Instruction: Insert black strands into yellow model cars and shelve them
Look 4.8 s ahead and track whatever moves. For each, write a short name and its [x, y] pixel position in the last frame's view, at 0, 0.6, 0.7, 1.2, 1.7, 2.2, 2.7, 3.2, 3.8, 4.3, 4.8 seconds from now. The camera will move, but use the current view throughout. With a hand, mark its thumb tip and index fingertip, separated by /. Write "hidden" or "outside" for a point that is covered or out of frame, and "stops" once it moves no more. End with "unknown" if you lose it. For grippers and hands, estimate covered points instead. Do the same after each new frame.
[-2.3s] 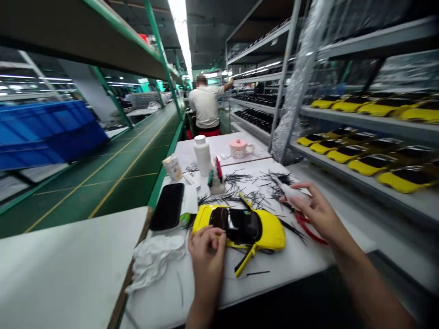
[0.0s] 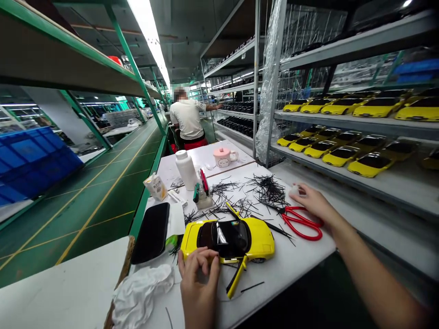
black tweezers: [278, 229] [274, 211] [278, 204] [260, 235] [260, 235] [257, 248] [258, 256] [257, 253] [248, 251] [246, 249] [250, 246]
left hand: [216, 259]/[208, 275] [220, 262]/[213, 282] [221, 263]/[214, 285] [224, 261]/[213, 284] [225, 262]/[214, 284] [223, 259]/[218, 265] [223, 258]/[217, 260] stops
right hand: [293, 195]/[293, 187] [277, 220]/[271, 215] [272, 219]/[268, 214] [240, 250]/[239, 247] [239, 250]/[239, 248] [243, 260]/[242, 263] [243, 261]/[242, 267] [243, 259]/[241, 265] [238, 257]/[238, 263] stops

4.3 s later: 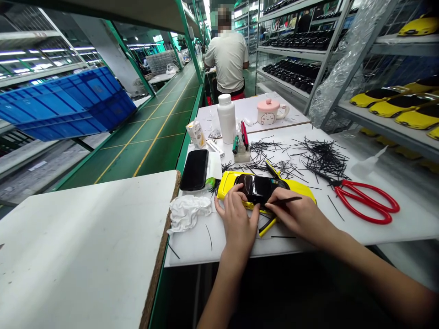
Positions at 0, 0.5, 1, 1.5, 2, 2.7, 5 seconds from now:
right hand: [269, 205]/[270, 210] [271, 205]/[271, 209] [268, 204]/[270, 209] [269, 205]/[271, 211] [269, 206]/[270, 210] [269, 204]/[272, 209] [232, 152]/[234, 152]

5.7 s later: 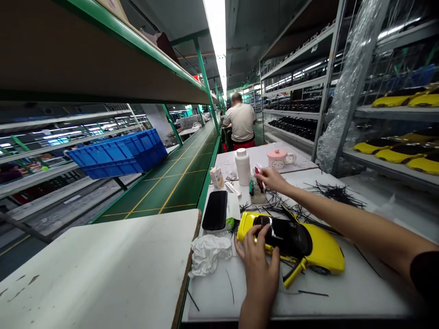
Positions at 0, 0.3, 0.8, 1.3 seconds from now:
thin gray applicator stick: hidden [280, 179] [294, 238] [288, 237]
right hand: [254, 172]/[258, 176] [283, 164]/[290, 173] [303, 224]/[309, 234] [300, 239]/[306, 247]

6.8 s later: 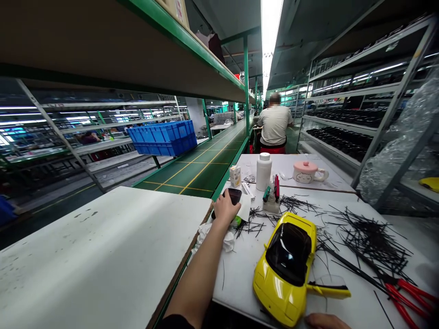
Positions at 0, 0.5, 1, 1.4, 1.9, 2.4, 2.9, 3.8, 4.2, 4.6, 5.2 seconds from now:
yellow model car: [287, 265] [286, 247] [280, 256] [274, 258] [276, 257] [278, 259] [283, 256] stops
black tweezers: [351, 266] [351, 266] [351, 266] [377, 254] [379, 268] [361, 263] [373, 273] [418, 243] [355, 255] [361, 264] [361, 264]
left hand: [237, 204]/[227, 190] [271, 253]/[269, 225] [273, 301]/[267, 252] [268, 293]/[256, 245] [281, 289]/[244, 234] [280, 293]/[249, 242] [276, 303]/[264, 251] [302, 250]/[312, 250] [305, 244]/[309, 240] [309, 238]/[304, 228] [312, 240]/[309, 231]

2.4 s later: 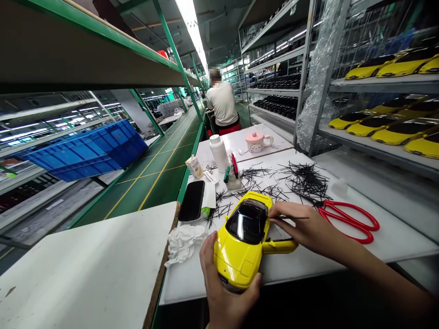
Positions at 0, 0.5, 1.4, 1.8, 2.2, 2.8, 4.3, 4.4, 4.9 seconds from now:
black tweezers: [291, 218] [297, 225] [320, 184] [293, 206] [293, 199] stops
left hand: [249, 268]/[211, 238] [252, 273]/[232, 236] [261, 218]/[267, 215] [261, 213]/[263, 208] [261, 207]/[257, 200] [263, 208]/[260, 201] [265, 208]/[260, 205] stops
right hand: [274, 221]/[270, 224] [280, 233]/[277, 232] [308, 201]/[307, 212] [297, 202]/[302, 207] [283, 189]/[283, 193] [267, 201]/[269, 205] [264, 206]/[266, 209] stops

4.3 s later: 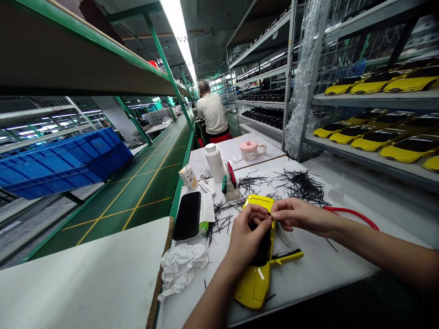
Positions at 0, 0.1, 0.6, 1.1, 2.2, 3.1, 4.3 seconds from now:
thin black strand: [271, 216] [271, 216] [271, 217] [274, 221] [272, 229] [285, 225] [273, 249]
left hand: [273, 220]/[268, 216] [273, 220]/[268, 217] [272, 219]/[266, 218] [272, 224]/[268, 220] [271, 229]/[267, 227] [265, 231]/[267, 223] [254, 211]/[254, 207]
right hand: [273, 217]/[273, 220] [273, 219]/[273, 220] [274, 218]/[275, 220] [282, 218]/[278, 223] [274, 228]/[278, 231] [279, 237]/[280, 240] [279, 248]/[272, 251]

